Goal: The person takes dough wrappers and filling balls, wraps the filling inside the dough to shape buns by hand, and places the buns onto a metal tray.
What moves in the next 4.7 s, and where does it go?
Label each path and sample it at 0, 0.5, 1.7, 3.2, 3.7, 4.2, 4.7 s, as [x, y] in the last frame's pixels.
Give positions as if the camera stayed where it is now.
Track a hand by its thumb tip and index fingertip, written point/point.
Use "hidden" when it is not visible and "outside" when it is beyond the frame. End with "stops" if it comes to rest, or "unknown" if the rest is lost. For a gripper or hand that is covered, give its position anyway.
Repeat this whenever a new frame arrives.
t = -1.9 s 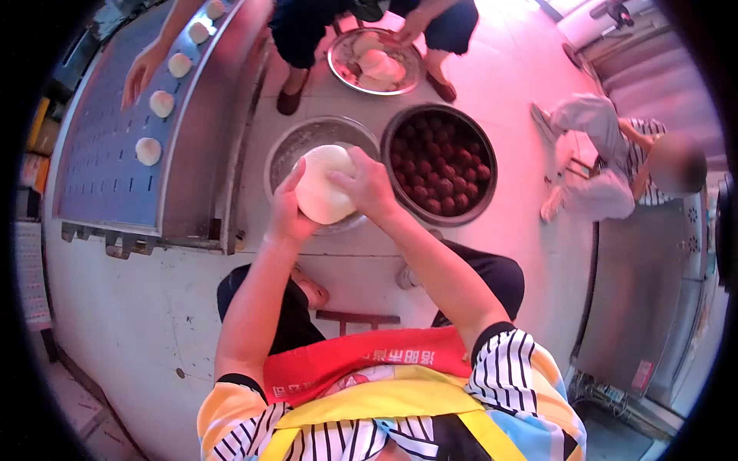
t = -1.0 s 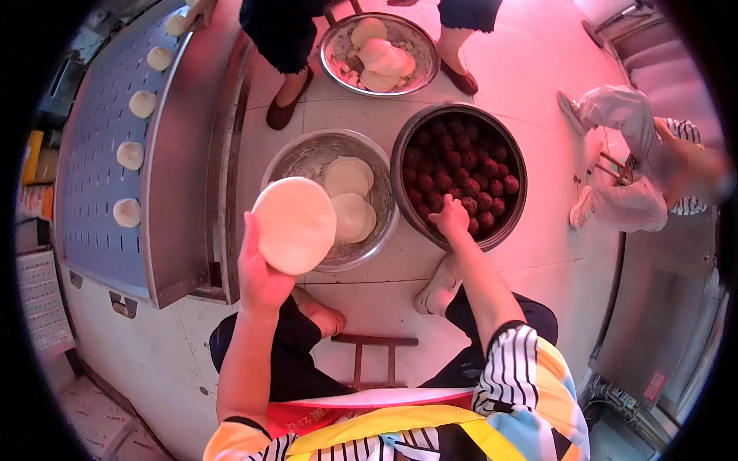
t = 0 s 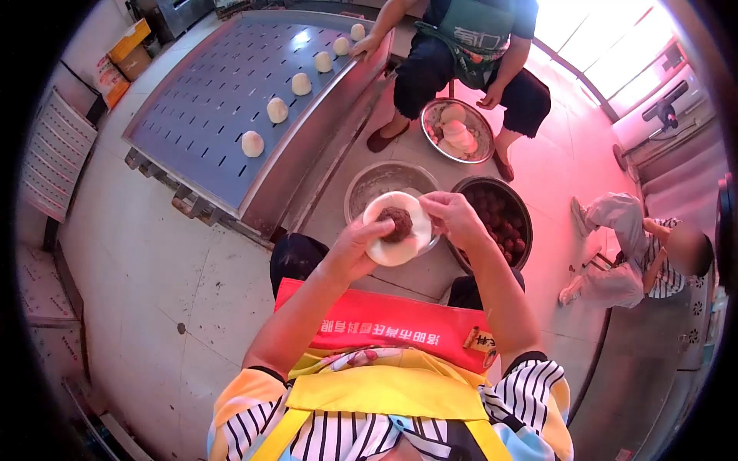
white dough wrapper: [397, 228] [386, 251] [388, 251] [391, 236] [391, 253] [392, 258] [395, 251]
dark red filling ball: [394, 224] [386, 244] [390, 250] [392, 234] [391, 250] [392, 256] [396, 243]
left hand: [391, 223]/[402, 206] [392, 242]/[397, 225] [392, 241]/[391, 229] [381, 234]/[383, 223] [389, 241]/[396, 235] [396, 248]/[399, 239] [393, 241]/[399, 229]
right hand: [422, 200]/[417, 207] [402, 228]/[407, 229] [403, 246]/[406, 242] [403, 239]/[408, 239] [400, 254]/[403, 249] [401, 257]/[402, 253] [402, 252]/[409, 246]

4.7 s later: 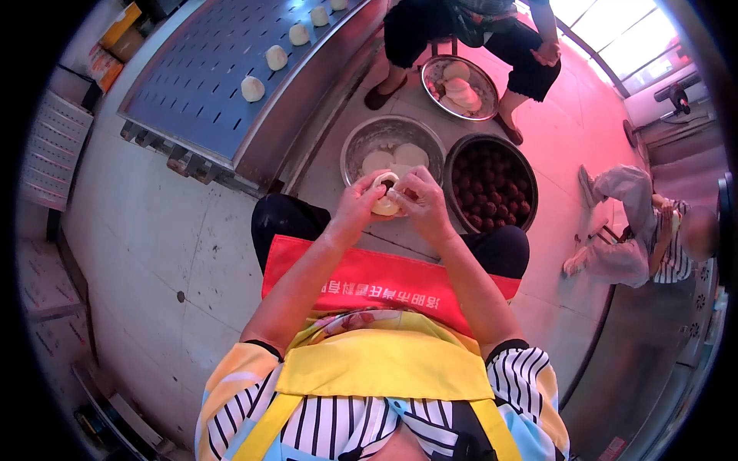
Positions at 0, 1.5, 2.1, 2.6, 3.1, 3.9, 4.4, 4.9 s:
white dough wrapper: [385, 195] [388, 196] [388, 195] [394, 196] stops
left hand: [382, 184]/[390, 172] [365, 165]/[398, 178] [377, 154]/[401, 186] [386, 163]/[410, 179] [384, 158]/[410, 174] [382, 154]/[410, 168] [388, 158]/[410, 165] [379, 156]/[405, 163]
right hand: [393, 195]/[400, 190] [394, 189]/[395, 181] [392, 186]/[399, 172] [381, 199]/[393, 171] [388, 181]/[389, 165] [382, 185]/[381, 172] stops

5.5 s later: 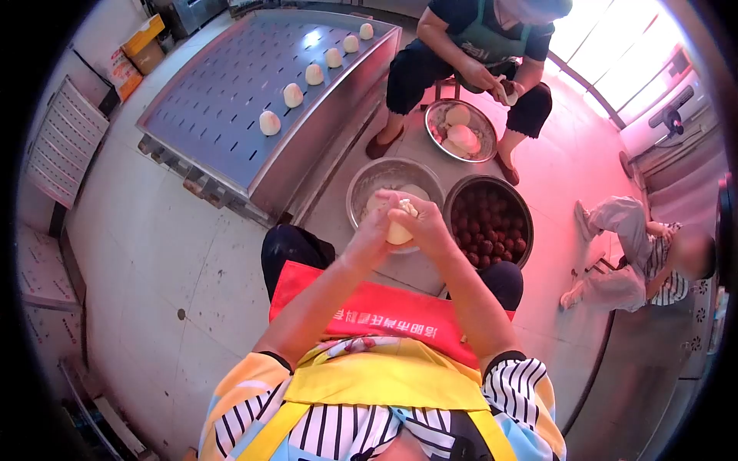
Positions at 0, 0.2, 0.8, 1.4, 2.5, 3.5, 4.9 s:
white dough wrapper: [400, 222] [400, 219] [399, 226] [392, 229] [381, 203] [361, 193] [392, 198]
left hand: [389, 196]/[410, 203] [386, 196]/[405, 196] [384, 203]/[404, 203] [376, 201]/[397, 207] [379, 206]/[381, 186] [330, 180]/[372, 191] [361, 176]/[399, 198]
right hand: [389, 208]/[386, 203] [389, 206]/[386, 197] [387, 210]/[384, 200] [380, 221]/[385, 194] [405, 187]/[406, 191] [350, 220]/[355, 170] [372, 214]/[386, 184]

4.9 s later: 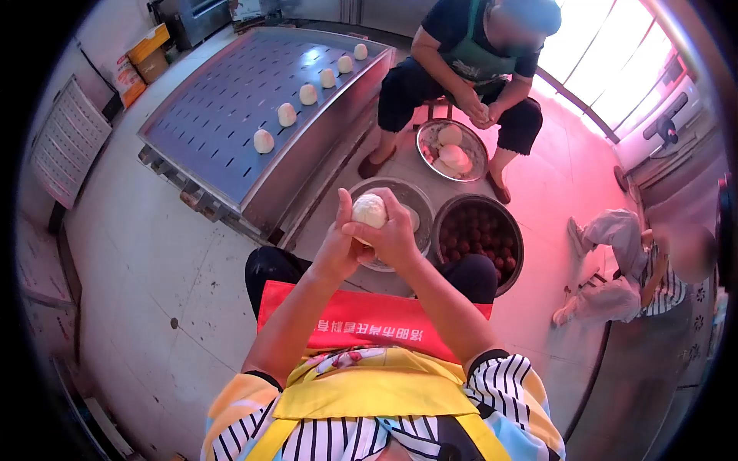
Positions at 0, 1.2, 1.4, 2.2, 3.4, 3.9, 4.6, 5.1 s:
white dough wrapper: [369, 213] [361, 222] [362, 219] [350, 228] [285, 192] [237, 167] stops
left hand: [339, 191]/[376, 213] [338, 191]/[373, 213] [333, 195]/[371, 209] [326, 201]/[360, 208] [254, 189]/[286, 179] [265, 200]/[270, 196] stops
right hand: [349, 228]/[364, 200] [343, 237]/[354, 204] [342, 232]/[357, 200] [335, 247]/[345, 202] [289, 202]/[278, 180] [239, 173]/[231, 162] [246, 180]/[231, 171] [237, 178]/[233, 168]

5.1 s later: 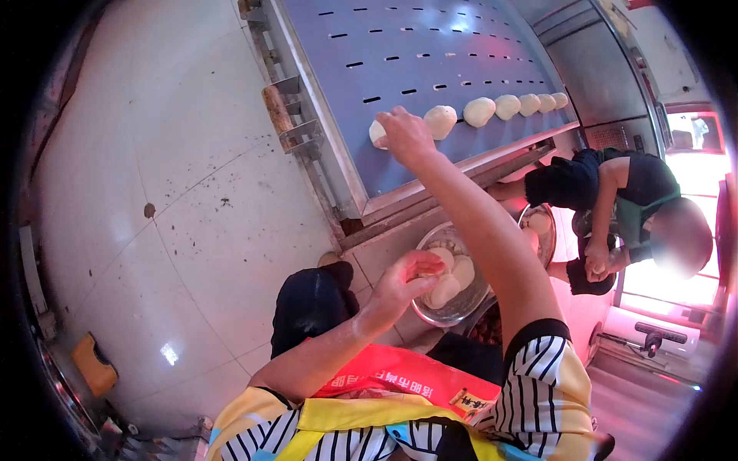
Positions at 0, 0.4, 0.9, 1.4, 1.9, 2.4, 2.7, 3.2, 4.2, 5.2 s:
white dough wrapper: [443, 290] [443, 290] [443, 290] [443, 290] [443, 290] [443, 290] [443, 286] [492, 299] [501, 308] [514, 338]
left hand: [435, 279]/[438, 259] [432, 283]/[436, 263] [435, 282]/[440, 264] [468, 266]/[460, 232] [652, 224]/[649, 219] [540, 268]/[537, 264] [527, 260]/[524, 258] [526, 274]/[517, 265] [519, 295]/[520, 291] [529, 323]/[529, 332]
right hand: [379, 142]/[382, 123] [383, 146]/[388, 98] [438, 138]/[432, 109] [525, 217]/[552, 151] [591, 413]/[604, 407] [456, 296]/[466, 280] [450, 292]/[459, 281] [505, 308]/[505, 299] [481, 352]/[489, 345] [524, 356]/[534, 340]

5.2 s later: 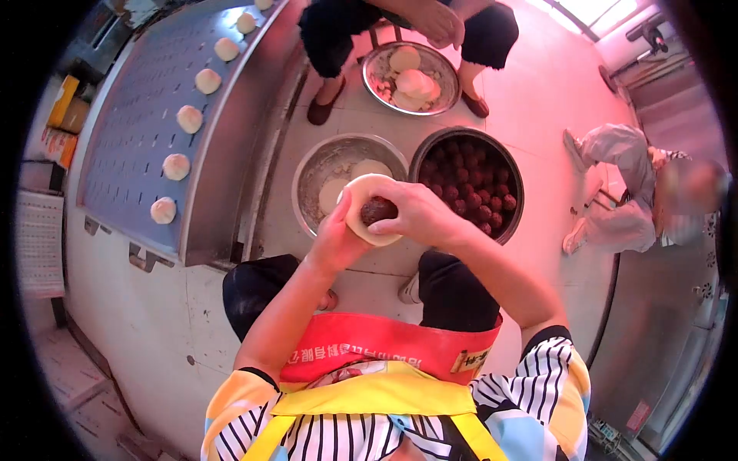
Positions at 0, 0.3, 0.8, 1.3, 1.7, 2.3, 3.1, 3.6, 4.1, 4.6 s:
white dough wrapper: [372, 210] [318, 235] [314, 280] [297, 253] [290, 229] [272, 227] [282, 227] [287, 280] [320, 319] [325, 304]
dark red filling ball: [378, 212] [323, 232] [309, 272] [289, 243] [282, 226] [263, 224] [275, 225] [283, 272] [321, 310] [324, 295]
left hand: [343, 187]/[381, 186] [307, 230]/[332, 206] [287, 274]/[310, 249] [268, 243]/[285, 226] [270, 234]/[280, 211] [248, 230]/[258, 214] [261, 231]/[275, 211] [264, 275]/[283, 250] [306, 315]/[321, 286] [316, 293]/[319, 266]
right hand: [375, 226]/[370, 194] [332, 258]/[323, 210] [345, 243]/[345, 246] [382, 224]/[384, 228] [388, 229]/[391, 228] [384, 225]/[387, 226] [295, 198]/[296, 196] [323, 268]/[316, 258] [337, 280]/[339, 276] [341, 278]/[345, 271]

